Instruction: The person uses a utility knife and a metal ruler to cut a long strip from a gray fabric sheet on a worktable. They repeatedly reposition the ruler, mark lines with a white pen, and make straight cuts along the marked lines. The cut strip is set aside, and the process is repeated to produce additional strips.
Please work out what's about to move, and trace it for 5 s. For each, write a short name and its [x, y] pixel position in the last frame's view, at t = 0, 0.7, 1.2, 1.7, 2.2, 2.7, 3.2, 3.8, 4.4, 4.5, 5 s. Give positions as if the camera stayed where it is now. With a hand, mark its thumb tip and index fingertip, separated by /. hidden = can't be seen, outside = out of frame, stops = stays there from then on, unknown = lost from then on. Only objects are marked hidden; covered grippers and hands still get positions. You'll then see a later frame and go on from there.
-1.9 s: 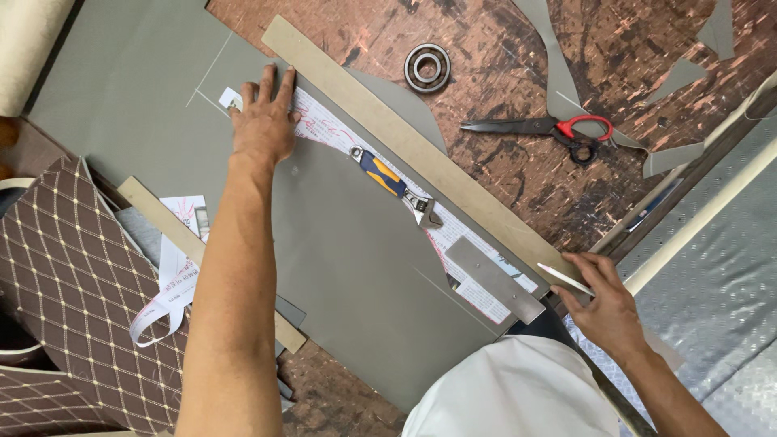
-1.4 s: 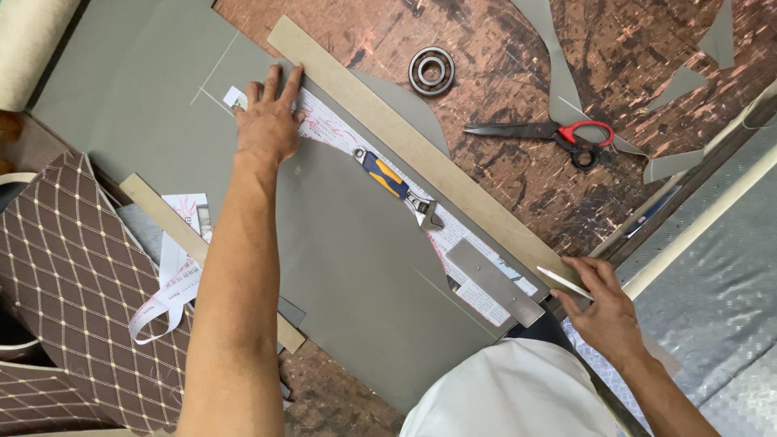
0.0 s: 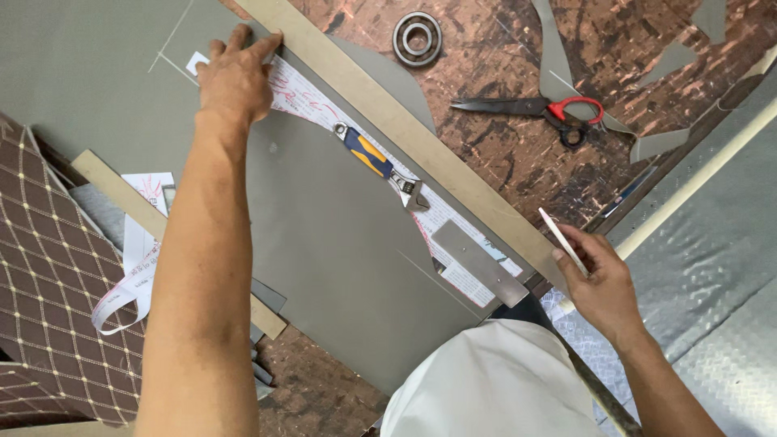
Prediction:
long tan ruler strip: [439, 165] [435, 164] [440, 163] [445, 164] [457, 176] [453, 174] [449, 171] [448, 171] [445, 169] [443, 165] [431, 152]
white marking pen: [563, 242] [567, 249] [568, 248] [569, 247] [566, 243] [565, 246] [566, 246] [566, 246] [514, 208] [505, 193] [419, 174]
left hand: [265, 74]/[278, 36] [294, 78]/[285, 45] [292, 80]/[280, 39] [288, 79]/[280, 38] [286, 78]/[282, 33] [280, 76]/[281, 34] [278, 78]/[280, 30] [280, 77]/[281, 30] [313, 58]/[290, 42] [312, 58]/[295, 46] [305, 25]/[306, 23]
right hand: [557, 254]/[558, 225] [539, 278]/[553, 241] [538, 275]/[553, 241] [539, 276]/[554, 240] [537, 271]/[552, 236] [537, 272]/[551, 237] [537, 271]/[552, 236] [541, 273]/[552, 237] [553, 291]/[493, 184] [486, 217]/[465, 174] [417, 179]/[406, 153]

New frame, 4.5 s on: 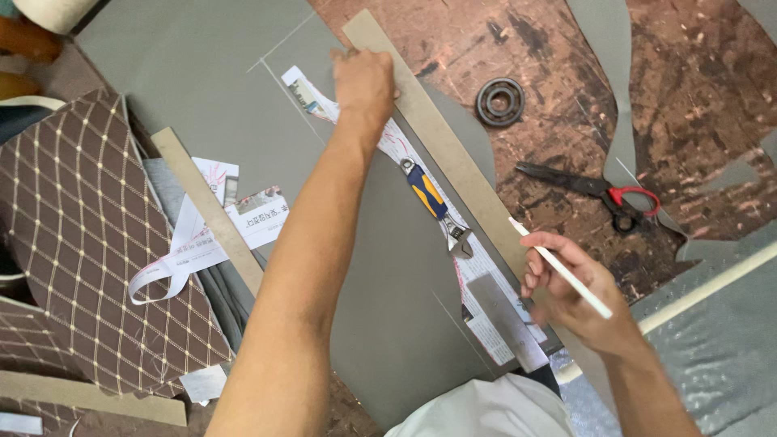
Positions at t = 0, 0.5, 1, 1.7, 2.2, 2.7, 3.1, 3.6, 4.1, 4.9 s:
long tan ruler strip: [490, 218] [482, 204] [466, 179] [503, 237] [530, 270] [707, 132] outside outside outside [651, 19]
white marking pen: [561, 268] [472, 226] [380, 97] [642, 425] [629, 356] outside [678, 74] [505, 75] [400, 29] [729, 55]
round metal ball bearing: [499, 102] [499, 102] [499, 102] [499, 102] [499, 102] [499, 102] [499, 102] [491, 104] [387, 63] [380, 98]
left hand: [390, 93]/[379, 79] [393, 63]/[394, 61] [422, 64]/[395, 57] unknown
right hand: [539, 288]/[521, 238] [469, 230]/[464, 203] [379, 111]/[383, 83] [639, 418]/[635, 387] [586, 368]/[613, 336] [763, 187]/outside [638, 121]/[654, 80] [498, 129]/[476, 77] [395, 94]/[371, 35] [680, 64]/[725, 44]

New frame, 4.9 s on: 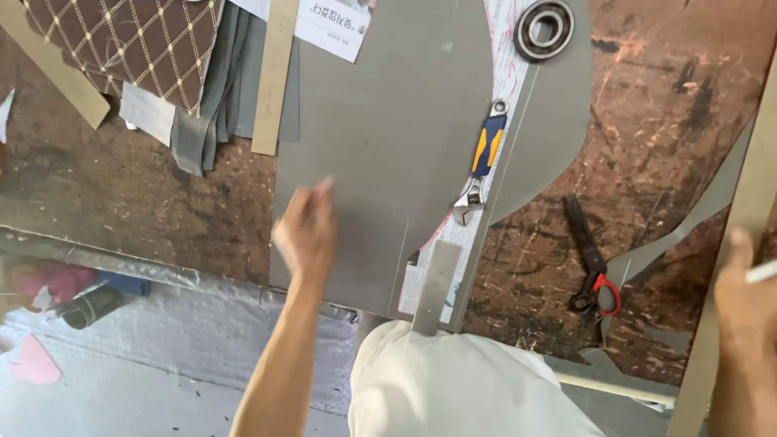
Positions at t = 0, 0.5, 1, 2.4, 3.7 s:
long tan ruler strip: [755, 194] [751, 187] [534, 211] [408, 172] [406, 166]
white marking pen: [764, 271] [744, 312] [540, 332] [382, 334] [382, 335]
left hand: [323, 199]/[323, 201] [308, 334]/[309, 336] [269, 237]/[284, 221] [396, 182]/[423, 80] [396, 183]/[420, 80]
right hand: [733, 245]/[769, 261] [714, 292]/[750, 291] [508, 318]/[520, 316] [359, 326]/[381, 316] [360, 324]/[382, 314]

